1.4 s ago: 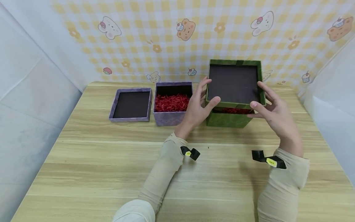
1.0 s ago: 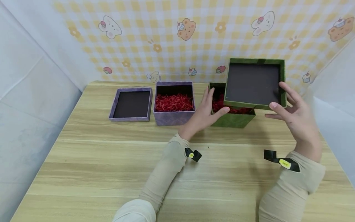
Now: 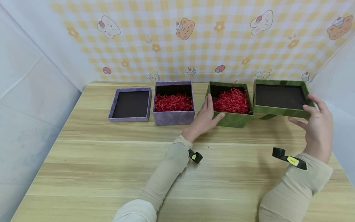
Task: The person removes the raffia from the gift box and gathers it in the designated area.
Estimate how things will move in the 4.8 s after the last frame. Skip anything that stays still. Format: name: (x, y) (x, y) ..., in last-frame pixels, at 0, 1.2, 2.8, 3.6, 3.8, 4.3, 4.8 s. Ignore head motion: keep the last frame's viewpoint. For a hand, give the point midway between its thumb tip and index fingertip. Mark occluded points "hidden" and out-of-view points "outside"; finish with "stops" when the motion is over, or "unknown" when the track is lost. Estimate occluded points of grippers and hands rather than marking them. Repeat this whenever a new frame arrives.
green gift box lid: (282, 98) (274, 106) (271, 108) stops
larger bunch of red raffia: (231, 102) (231, 102) (231, 102) (231, 102) (231, 102) (231, 102) (242, 100)
right hand: (309, 101) (299, 113) unknown

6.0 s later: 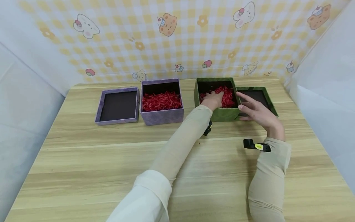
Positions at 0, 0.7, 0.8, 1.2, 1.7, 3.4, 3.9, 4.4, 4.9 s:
larger bunch of red raffia: (222, 97) (222, 98) (222, 99) (222, 98) (227, 87) (244, 128) (235, 143) (229, 140) (227, 140)
left hand: (222, 97) (221, 98) (220, 99) (218, 98) (228, 81) (248, 130) (239, 145) (233, 141) (233, 140)

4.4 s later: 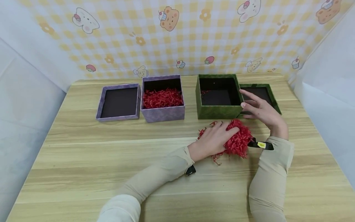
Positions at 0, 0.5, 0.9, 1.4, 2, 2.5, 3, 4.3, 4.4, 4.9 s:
larger bunch of red raffia: (231, 139) (228, 139) (226, 141) stops
left hand: (235, 140) (234, 139) (236, 139) (196, 100) (152, 92) (149, 92) (150, 92) (150, 92) (150, 92) (149, 84)
right hand: (240, 97) (239, 96) (240, 97) (240, 96) (240, 96) (240, 97) (221, 97) (175, 95) stops

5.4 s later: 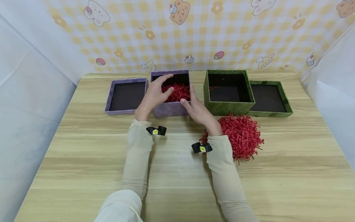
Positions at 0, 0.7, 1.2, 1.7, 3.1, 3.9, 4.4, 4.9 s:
smaller bunch of red raffia: (176, 93) (178, 92) (177, 93) (177, 94) (178, 77) (169, 75) (166, 93) (170, 122)
left hand: (171, 81) (180, 91) (177, 95) (175, 95) (174, 73) (163, 71) (160, 92) (165, 120)

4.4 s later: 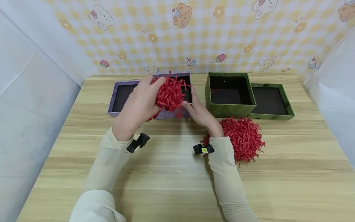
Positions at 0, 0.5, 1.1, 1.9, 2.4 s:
smaller bunch of red raffia: (167, 95) (171, 123) (177, 131) (179, 134) (178, 135)
left hand: (162, 93) (167, 121) (177, 128) (185, 137) (183, 125)

